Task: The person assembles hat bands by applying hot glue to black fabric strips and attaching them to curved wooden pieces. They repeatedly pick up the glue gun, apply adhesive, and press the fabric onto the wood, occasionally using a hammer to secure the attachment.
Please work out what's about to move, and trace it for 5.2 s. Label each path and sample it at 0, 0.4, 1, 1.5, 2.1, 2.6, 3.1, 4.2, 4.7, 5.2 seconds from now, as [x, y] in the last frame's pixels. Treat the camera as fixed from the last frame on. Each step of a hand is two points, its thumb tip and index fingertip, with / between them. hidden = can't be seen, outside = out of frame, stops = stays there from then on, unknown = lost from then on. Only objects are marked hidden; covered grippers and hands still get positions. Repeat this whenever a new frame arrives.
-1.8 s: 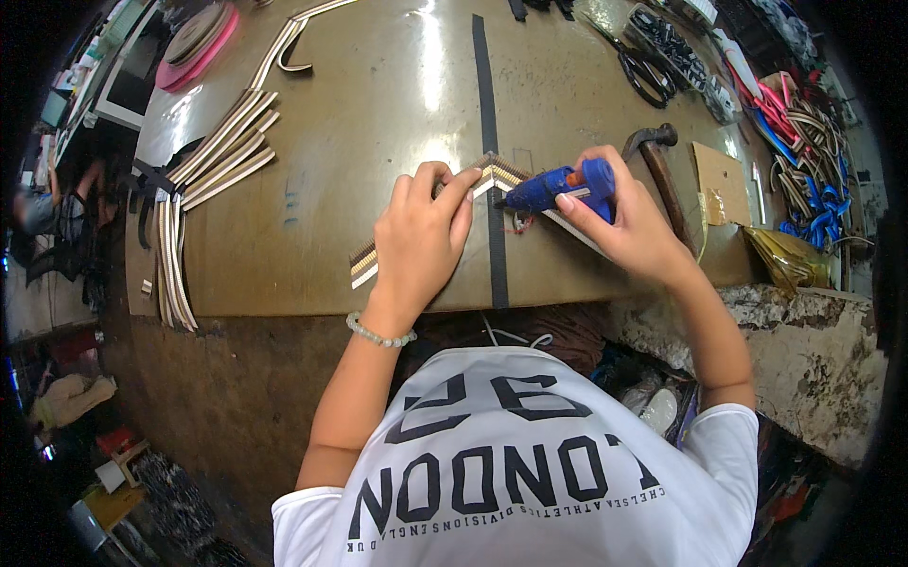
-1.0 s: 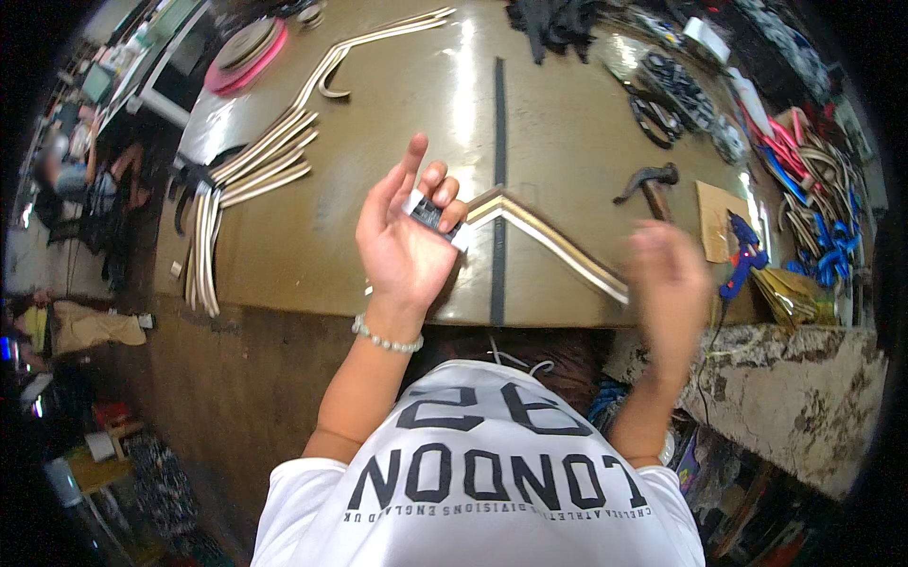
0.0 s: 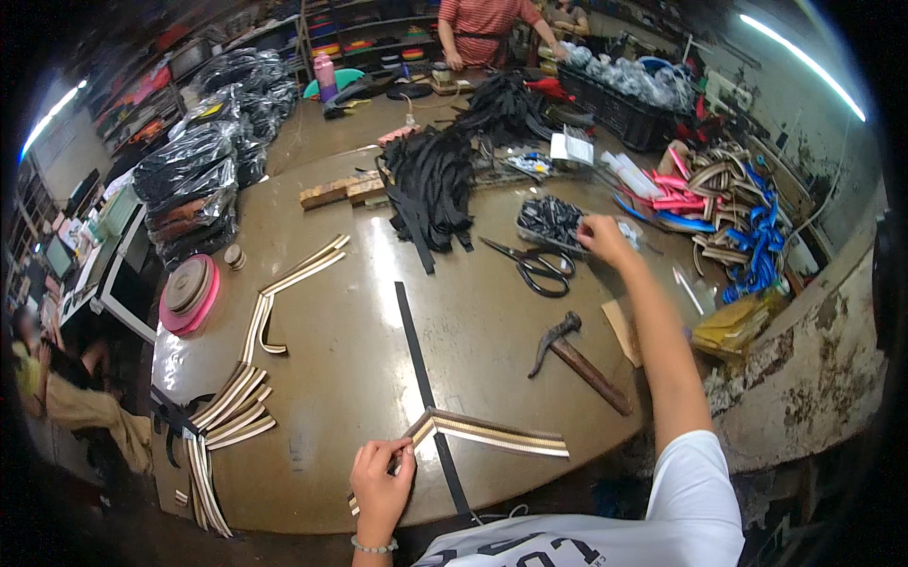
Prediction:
V-shaped striped band: [431, 421] [433, 420] [432, 420] [435, 421] [434, 437] [435, 431] [441, 439] stops
black fabric strip: [426, 397] [426, 397] [426, 397] [426, 397] [426, 397] [426, 397] [426, 397] [426, 397] [433, 431] [435, 427]
small black tag: hidden hidden hidden hidden [443, 465] [415, 461] hidden hidden hidden hidden
left hand: [408, 451]/[407, 444] [410, 450]/[408, 444] [412, 449]/[409, 444] [415, 453]/[411, 446] [447, 482]/[437, 472] [405, 461]/[401, 461] [420, 453]/[410, 456] [431, 448]/[424, 440] [432, 447]/[427, 443] [439, 442]/[429, 437]
right hand: [580, 239]/[582, 234] [587, 237]/[588, 229] [572, 234]/[582, 230] [581, 234]/[577, 227] [456, 478]/[442, 453] [470, 445]/[469, 439] [476, 447]/[476, 443] [486, 444]/[484, 439] [478, 497]/[460, 481] [479, 510]/[457, 496]

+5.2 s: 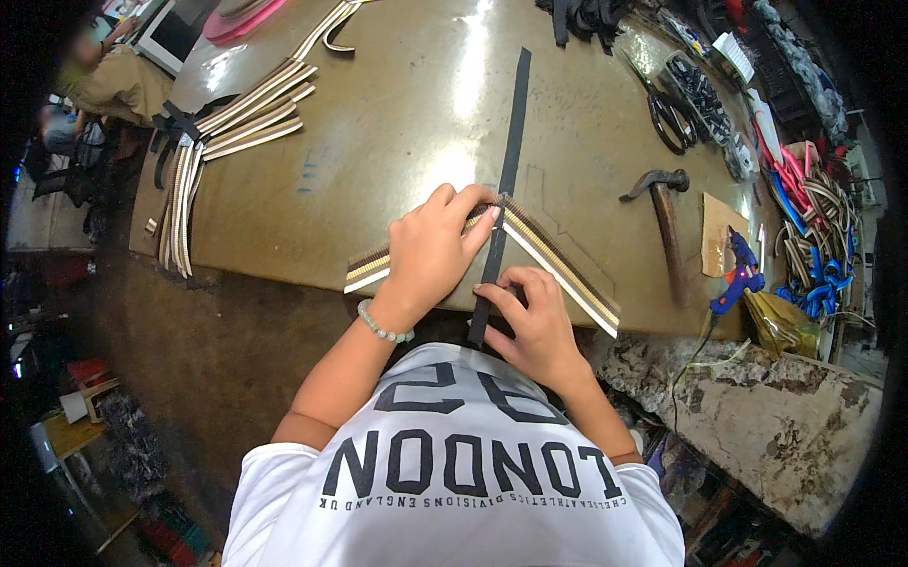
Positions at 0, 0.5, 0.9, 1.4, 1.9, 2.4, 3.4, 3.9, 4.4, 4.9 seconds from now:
V-shaped striped band: [504, 210] [508, 207] [507, 207] [505, 210] [506, 202] [498, 207] [502, 202] [546, 188] [522, 234] [511, 202]
black fabric strip: [506, 191] [507, 188] [510, 181] [508, 162] [507, 150] [509, 140] [507, 132] [597, 139] [537, 169] [513, 217]
wooden-handled claw hammer: [667, 228] [667, 228] [667, 228] [667, 228] [667, 228] [667, 228] [585, 215] [666, 222] stops
left hand: [493, 215]/[483, 205] [499, 212]/[489, 203] [495, 209]/[488, 204] [493, 215]/[489, 201] [505, 219]/[498, 191] [490, 214]/[492, 197] [481, 224]/[470, 202] [544, 222]/[544, 226] [512, 217]/[503, 213] [499, 206]/[492, 193]
right hand: [492, 323]/[482, 292] [510, 300]/[495, 277] [520, 268]/[511, 248] [507, 186]/[508, 183] [522, 164]/[535, 158] [519, 250]/[500, 216] [583, 228]/[596, 240] [570, 191]/[551, 197] [522, 230]/[515, 211] [522, 199]/[523, 154]

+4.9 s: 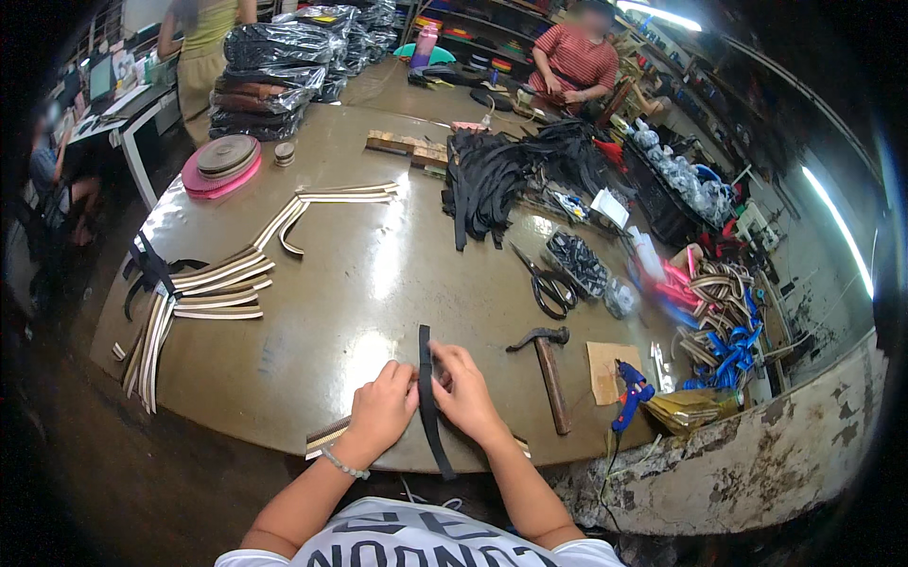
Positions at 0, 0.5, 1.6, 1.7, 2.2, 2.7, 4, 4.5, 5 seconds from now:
blue hot glue gun: [633, 390] [633, 390] [561, 363] [507, 373] [480, 374] [515, 406] [633, 388] stops
black label with white ends: hidden hidden hidden hidden hidden hidden [444, 400] [447, 419] [446, 420]
left hand: [415, 389]/[409, 380] [418, 398]/[429, 388] [407, 401]/[404, 396] [407, 401]/[408, 395] unknown
right hand: [433, 382]/[432, 347] [438, 424]/[432, 413] [556, 381]/[577, 365] [504, 386]/[527, 361] [474, 389]/[493, 366] [532, 412]/[546, 394] [456, 430]/[454, 408] [463, 424]/[454, 411] [461, 428]/[454, 416]

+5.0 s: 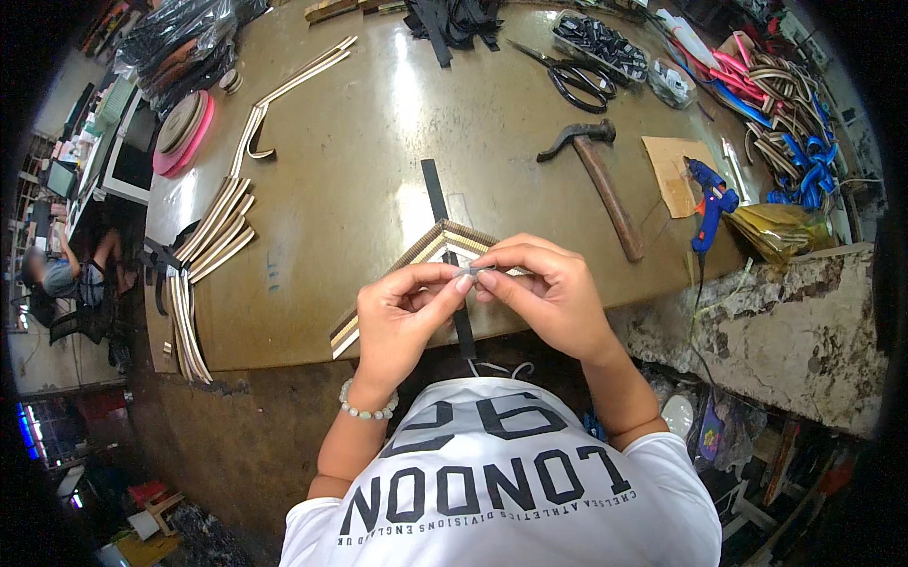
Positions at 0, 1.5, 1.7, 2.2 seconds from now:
black label with white ends: [468, 274] [453, 243] stops
left hand: [459, 281]/[458, 273] [441, 233]/[424, 249] [441, 229]/[415, 232] [445, 277]/[437, 263]
right hand: [487, 280]/[475, 265] [454, 238]/[472, 250] stops

